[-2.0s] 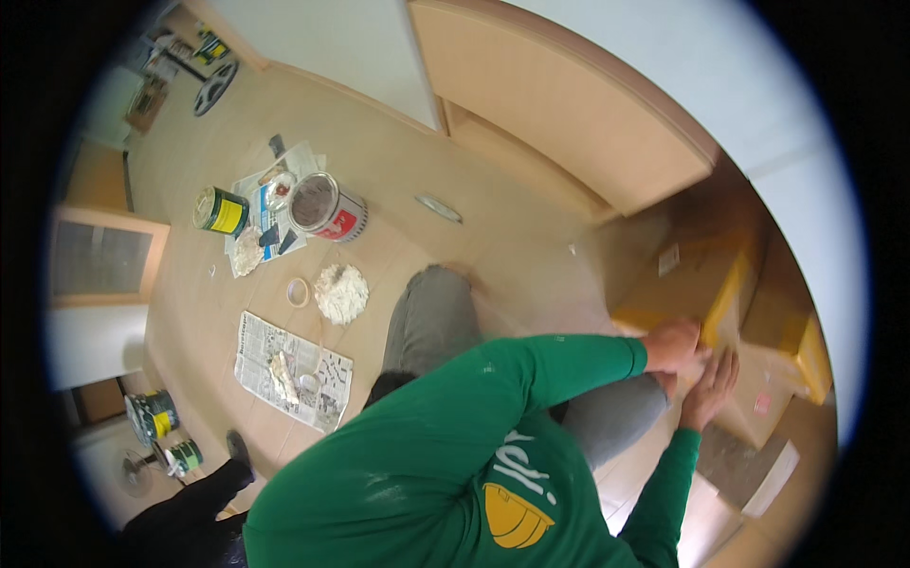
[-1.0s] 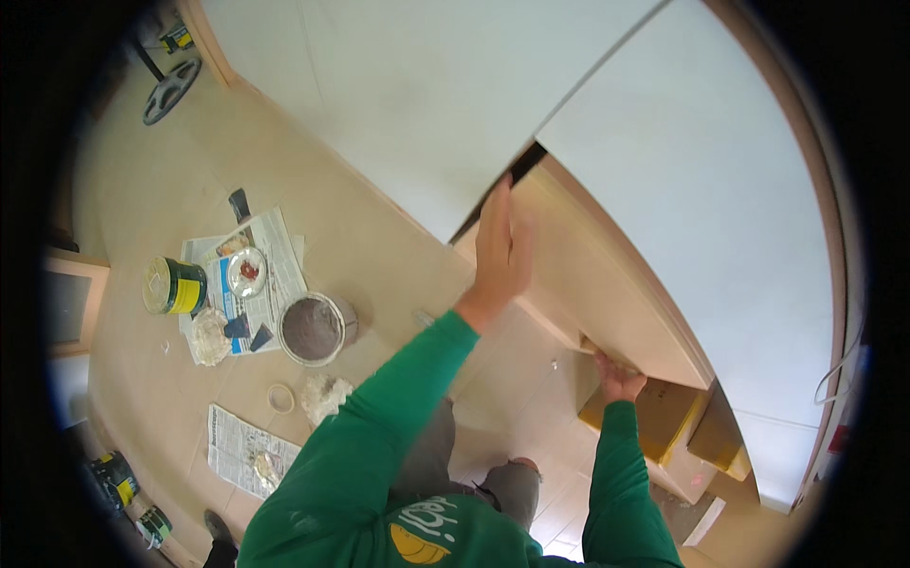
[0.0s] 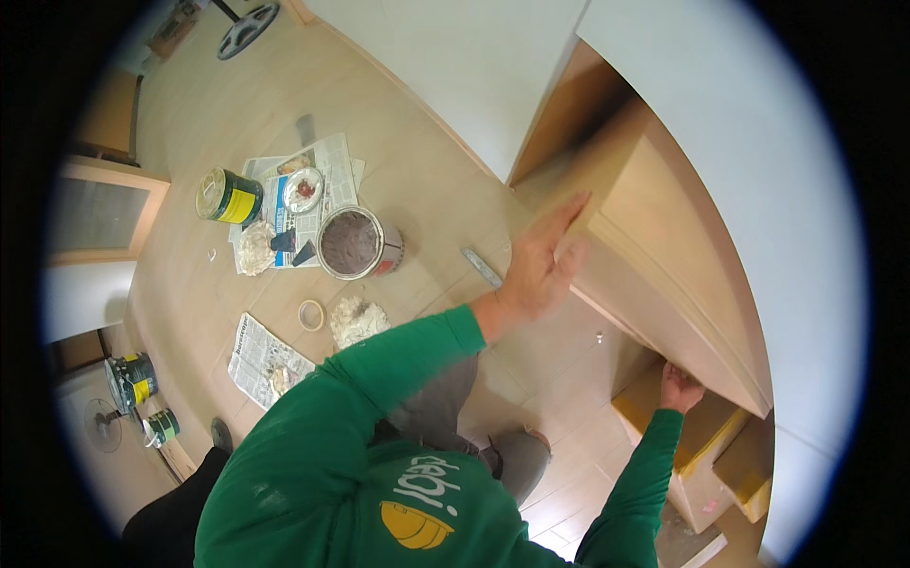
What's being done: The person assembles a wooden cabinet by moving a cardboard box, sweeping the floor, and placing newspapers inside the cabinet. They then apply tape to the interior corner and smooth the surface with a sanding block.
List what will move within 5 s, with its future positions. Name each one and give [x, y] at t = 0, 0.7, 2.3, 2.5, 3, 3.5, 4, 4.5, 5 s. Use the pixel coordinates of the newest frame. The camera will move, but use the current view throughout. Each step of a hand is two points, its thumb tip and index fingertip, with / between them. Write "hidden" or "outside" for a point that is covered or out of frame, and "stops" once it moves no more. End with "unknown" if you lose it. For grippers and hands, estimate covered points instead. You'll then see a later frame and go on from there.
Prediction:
small light wooden cabinet: [661, 263] [658, 231] [665, 291] [665, 294] [659, 326] [658, 382] [635, 396] [600, 398] [585, 397]
left hand: [581, 241]/[577, 199] [584, 214]/[600, 175] [586, 328]/[595, 272] [583, 328]/[594, 274] [548, 284]/[573, 267] [462, 203]/[481, 184] [461, 136]/[522, 146] [486, 153]/[516, 159] [516, 146]/[535, 170]
right hand: [709, 369]/[700, 354] [783, 402]/[784, 383] [756, 467]/[761, 444] [755, 467]/[757, 442] [718, 502]/[722, 484] [626, 550]/[633, 523] [715, 487]/[723, 460] [702, 491]/[700, 461] [666, 524]/[673, 509]

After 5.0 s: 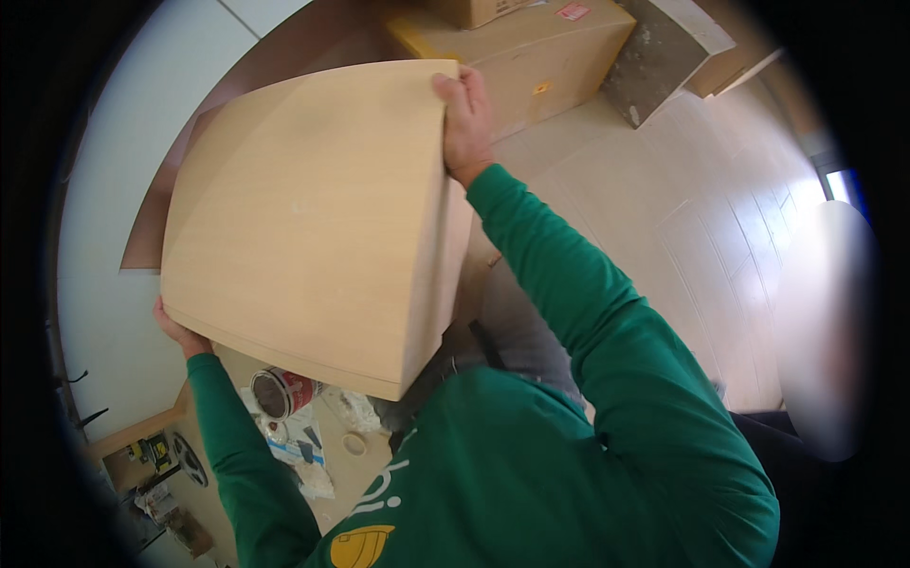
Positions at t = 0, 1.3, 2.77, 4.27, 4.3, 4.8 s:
small light wooden cabinet: [313, 227] [500, 198] [634, 230] [601, 177] stops
left hand: [164, 295]/[179, 281] [361, 411]/[353, 392] [700, 358]/[709, 319] [526, 464]/[514, 460] [540, 476]/[528, 471] [633, 567]/[632, 551]
right hand: [442, 82]/[439, 77] [642, 24]/[626, 31] unknown

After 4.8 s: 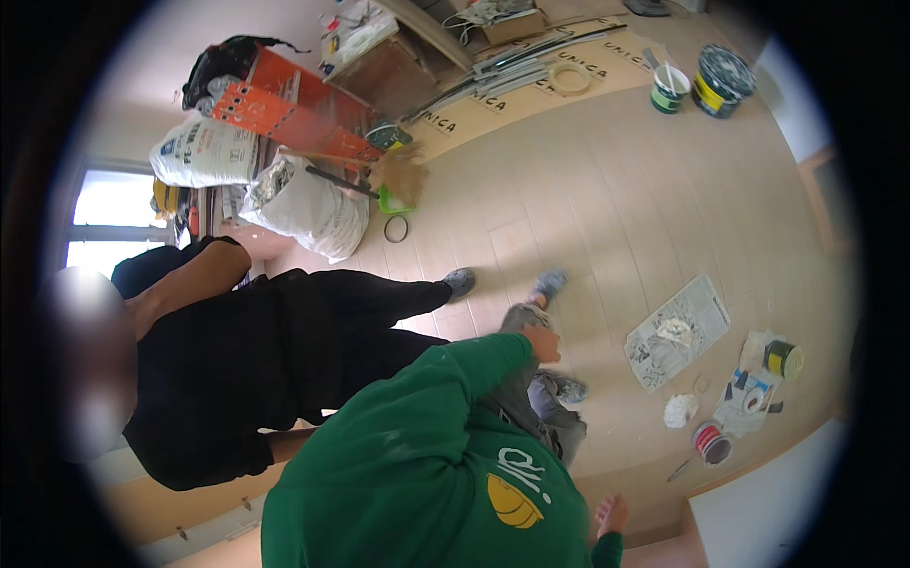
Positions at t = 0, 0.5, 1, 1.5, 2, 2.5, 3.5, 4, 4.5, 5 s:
straw broom: [377, 170] [384, 174] [379, 183] [495, 139] [602, 410] [598, 537] [627, 475] [599, 538] [569, 554] [598, 546]
silver utility knife: [680, 469] [680, 469] [680, 469] [680, 469] [680, 469] [680, 469] [680, 469] [680, 469] [677, 460] [627, 442]
left hand: [555, 358]/[550, 340] [358, 153]/[350, 157] [327, 156]/[324, 151] [458, 130]/[468, 136] [546, 484]/[568, 497] [619, 445]/[641, 431] [615, 458]/[625, 448] [675, 460]/[685, 466] [682, 452]/[684, 454] [623, 445]/[628, 442]
right hand: [620, 494]/[611, 494] [575, 335]/[566, 346] [504, 347]/[524, 361] [517, 275]/[522, 281] [557, 504]/[566, 486] [628, 544]/[623, 545] [618, 516]/[616, 511] [598, 545]/[593, 543] [570, 557]/[563, 552] [595, 557]/[591, 554]

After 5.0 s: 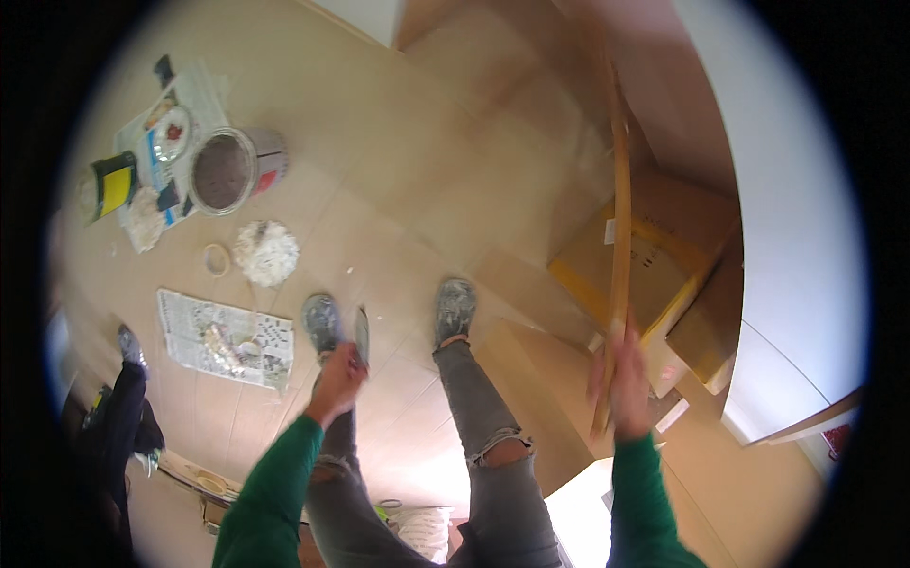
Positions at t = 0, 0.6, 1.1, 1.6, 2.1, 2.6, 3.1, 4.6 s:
straw broom: [620, 156] [414, 368] [528, 296] [406, 495] [530, 396] [368, 494] [383, 523] [305, 528]
silver utility knife: [361, 337] [303, 487] [284, 508] outside [283, 564] [195, 528] [202, 519] outside
left hand: [361, 367]/[354, 354] [316, 496]/[298, 477] [307, 520]/[287, 506] outside outside/[283, 564] [205, 536]/[192, 524] [201, 520]/[193, 507] outside/[266, 567]
right hand: [621, 339]/[623, 309] [488, 496]/[493, 466] [535, 415]/[535, 379] [453, 540]/[452, 525] [513, 449]/[513, 432] [370, 542]/[371, 536] [336, 550]/[349, 540] [292, 547]/[292, 542]

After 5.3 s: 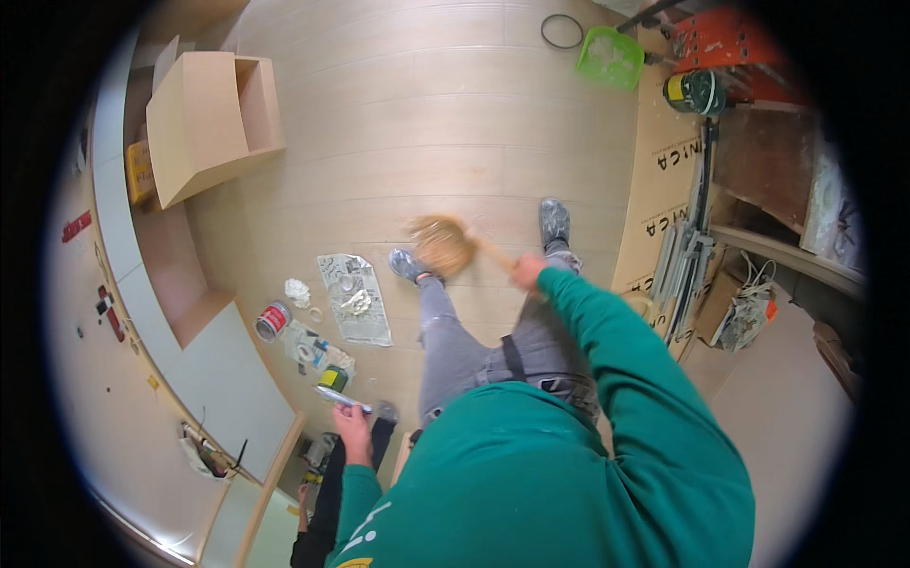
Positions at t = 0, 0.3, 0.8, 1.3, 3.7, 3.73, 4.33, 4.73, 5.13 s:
straw broom: [466, 241] [609, 126] [415, 246] [554, 100] [633, 61] [638, 63] [485, 98] [659, 93] [683, 149]
silver utility knife: [341, 398] [414, 377] [462, 407] [482, 398] [432, 280] [436, 292] [421, 339] [477, 342] [458, 309]
left hand: [357, 403]/[349, 400] [431, 386]/[418, 379] [483, 415]/[467, 408] [504, 411]/[488, 404] [444, 298]/[447, 297] [447, 304]/[450, 303] [446, 357]/[442, 350] [488, 359]/[493, 361] [472, 332]/[473, 333]
right hand: [513, 276]/[518, 278] [666, 175]/[660, 166] [480, 269]/[476, 267] [611, 140]/[615, 149] [732, 134]/[726, 129] [741, 144]/[733, 134] [545, 146]/[543, 153] [758, 183]/[743, 159] [788, 238]/[776, 217]

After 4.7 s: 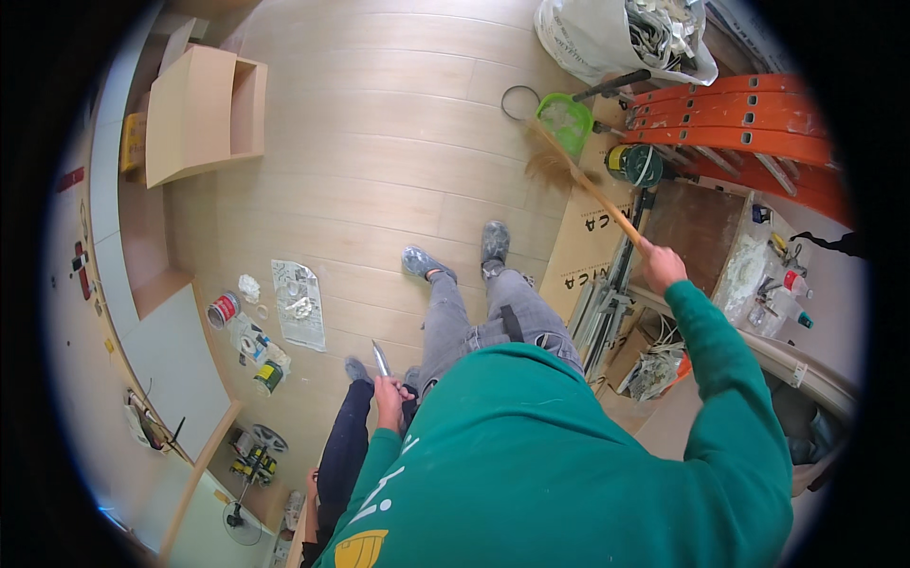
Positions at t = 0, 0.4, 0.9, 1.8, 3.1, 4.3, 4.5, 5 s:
straw broom: [576, 173] [576, 229] [591, 263] [251, 135] [147, 278] hidden hidden hidden
silver utility knife: [381, 361] [374, 330] [331, 357] [270, 348] [161, 290] [193, 297] [207, 274] [215, 273]
left hand: [388, 376]/[392, 378] [379, 352]/[381, 353] [331, 367]/[342, 367] [260, 354]/[270, 352] [147, 301]/[154, 296] [216, 290]/[221, 291] [220, 295]/[225, 295] [234, 319]/[239, 320]
right hand: [647, 264]/[639, 241] [656, 316]/[648, 298] [656, 312]/[656, 314] [236, 78]/[244, 71] [134, 260]/[137, 249] [193, 299]/[196, 295] [207, 275]/[208, 268] [214, 295]/[212, 297]

